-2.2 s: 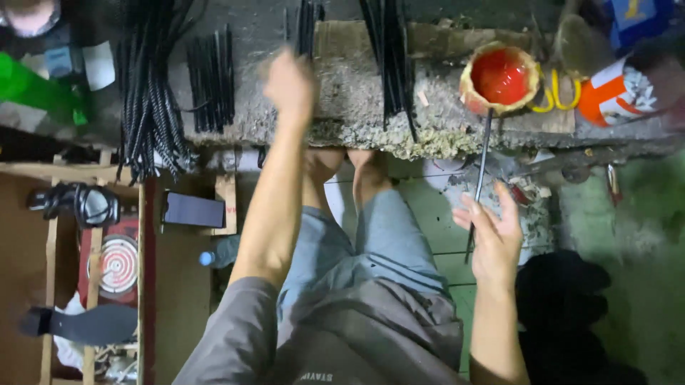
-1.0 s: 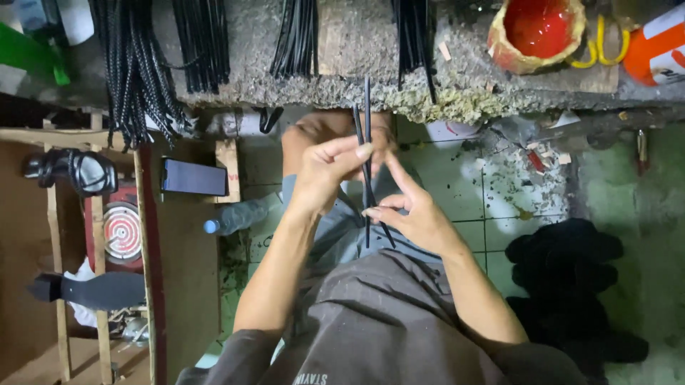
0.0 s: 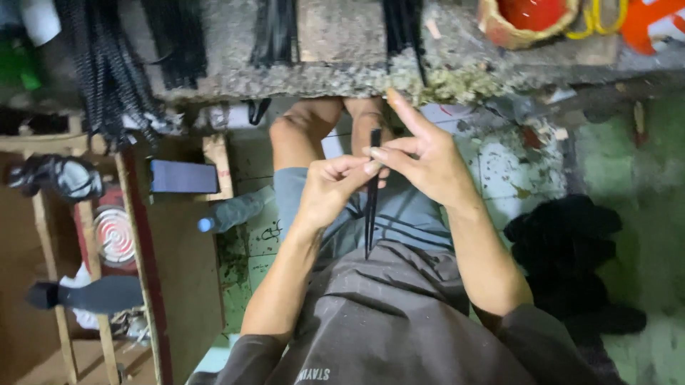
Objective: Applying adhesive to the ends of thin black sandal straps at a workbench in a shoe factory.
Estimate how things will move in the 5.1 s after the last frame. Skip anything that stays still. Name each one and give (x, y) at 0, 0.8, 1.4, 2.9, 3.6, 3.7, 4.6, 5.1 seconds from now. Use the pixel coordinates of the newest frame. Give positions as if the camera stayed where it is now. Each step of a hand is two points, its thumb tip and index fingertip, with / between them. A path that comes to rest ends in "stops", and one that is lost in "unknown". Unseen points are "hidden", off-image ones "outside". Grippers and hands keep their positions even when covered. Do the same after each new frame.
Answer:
bunch of thin black straps: (371, 194) (388, 179) (389, 184) (374, 189) (376, 200) (377, 201) (358, 203) (362, 217)
left hand: (377, 165)/(378, 156) (178, 27)/(185, 34) (158, 31)/(157, 37) (392, 168)/(391, 160) (398, 171)/(400, 171) (398, 171)/(400, 172) (378, 169)/(380, 168) (389, 186)/(399, 168)
right hand: (375, 155)/(394, 84) (397, 146)/(427, 95) (394, 148)/(416, 104) (375, 147)/(413, 88) (389, 153)/(452, 83) (388, 153)/(442, 84) unknown

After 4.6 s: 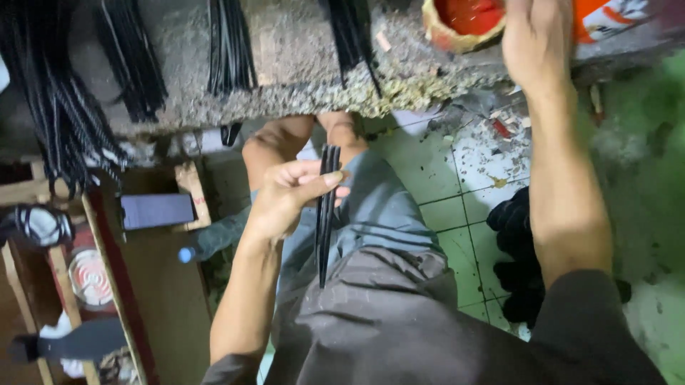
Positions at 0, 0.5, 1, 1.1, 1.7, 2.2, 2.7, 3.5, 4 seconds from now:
bunch of thin black straps: (325, 215) (332, 228) (326, 234) (323, 236) (333, 185) (306, 172) (297, 171) (328, 192) (327, 209)
left hand: (340, 179)/(343, 177) (354, 195)/(362, 176) (349, 199)/(356, 177) (348, 197)/(355, 176) (329, 155)/(324, 138) (284, 137)/(283, 123) (260, 144)/(255, 131) (335, 194)/(342, 198) (337, 203)/(335, 191)

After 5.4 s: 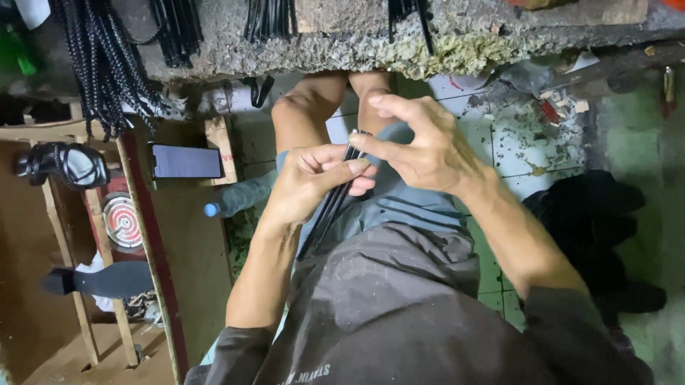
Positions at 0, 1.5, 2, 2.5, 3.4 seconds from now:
left hand: (363, 164)/(368, 154) (332, 115)/(315, 67) (341, 169)/(342, 161) (343, 46)/(344, 49) (365, 59)/(371, 76)
right hand: (381, 138)/(355, 136) outside unknown

